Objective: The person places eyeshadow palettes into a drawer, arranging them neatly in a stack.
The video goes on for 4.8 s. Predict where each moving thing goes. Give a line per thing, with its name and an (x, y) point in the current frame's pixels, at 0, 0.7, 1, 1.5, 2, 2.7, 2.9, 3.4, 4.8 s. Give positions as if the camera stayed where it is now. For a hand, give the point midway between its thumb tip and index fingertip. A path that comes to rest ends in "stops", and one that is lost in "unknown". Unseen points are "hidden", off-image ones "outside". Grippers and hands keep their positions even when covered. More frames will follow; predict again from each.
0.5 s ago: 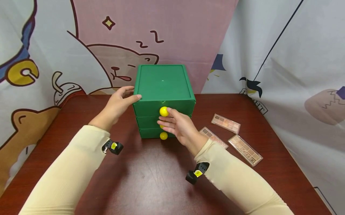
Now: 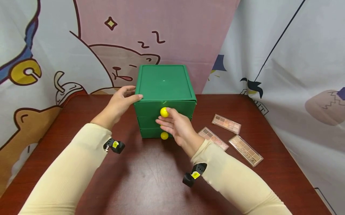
green drawer with yellow knob: (165, 109) (166, 115) (166, 118) (165, 123) (165, 125) (166, 128) (166, 130) stops
right hand: (167, 111) (168, 119) (168, 124) (168, 131) (168, 135) (170, 140) (170, 142) (169, 145) (217, 136)

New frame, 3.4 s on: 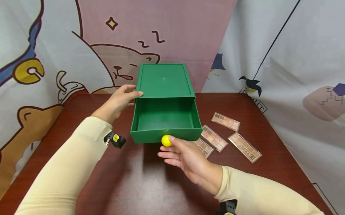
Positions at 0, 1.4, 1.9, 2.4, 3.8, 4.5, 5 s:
beige-toned eyeshadow palette: (245, 148) (245, 148) (244, 147) (244, 147) (247, 129) (234, 109) (223, 97)
right hand: (169, 140) (216, 133) (236, 129) (246, 138) (251, 131) (240, 111) (230, 99)

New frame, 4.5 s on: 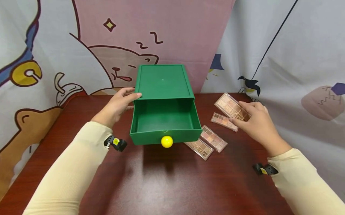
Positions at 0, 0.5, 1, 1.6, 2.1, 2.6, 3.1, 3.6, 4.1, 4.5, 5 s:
beige-toned eyeshadow palette: (233, 110) (222, 97) (198, 88) (176, 98) (165, 108) (159, 116) (159, 120) (159, 123) (159, 126) stops
right hand: (240, 111) (229, 100) (203, 90) (181, 98) (168, 107) (162, 116) (160, 119) (159, 122) (162, 122) (158, 119) (169, 103)

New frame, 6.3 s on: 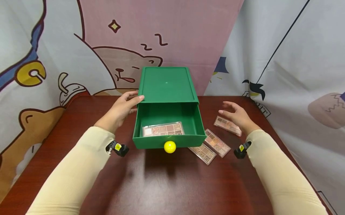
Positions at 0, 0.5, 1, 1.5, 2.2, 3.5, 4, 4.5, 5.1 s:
pink and brown eyeshadow palette: (228, 126) (228, 126) (227, 125) (227, 125) (227, 125) (229, 98) (221, 87) (205, 83) (176, 94)
right hand: (225, 106) (230, 117) (234, 123) (234, 126) (233, 128) (236, 101) (229, 91) (212, 86) (184, 95)

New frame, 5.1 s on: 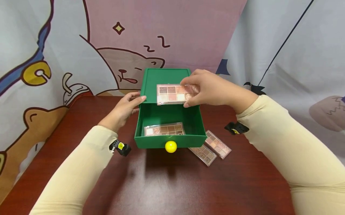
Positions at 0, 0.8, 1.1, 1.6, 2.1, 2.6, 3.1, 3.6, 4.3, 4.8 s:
pink and brown eyeshadow palette: (178, 94) (163, 112) (161, 116) (161, 122) (161, 124) (163, 127) stops
right hand: (186, 96) (169, 111) (165, 115) (164, 120) (165, 122) (165, 118) (190, 95) (218, 100) (219, 129) (219, 141)

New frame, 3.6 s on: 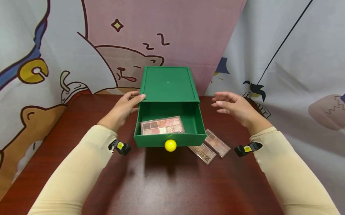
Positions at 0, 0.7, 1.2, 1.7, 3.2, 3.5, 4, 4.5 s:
pink and orange eyeshadow palette: (217, 143) (217, 143) (216, 143) (216, 143) (222, 111) (220, 99) (209, 84) (186, 92)
right hand: (218, 99) (219, 128) (218, 140) (219, 142) (229, 111) (228, 99) (218, 84) (194, 89)

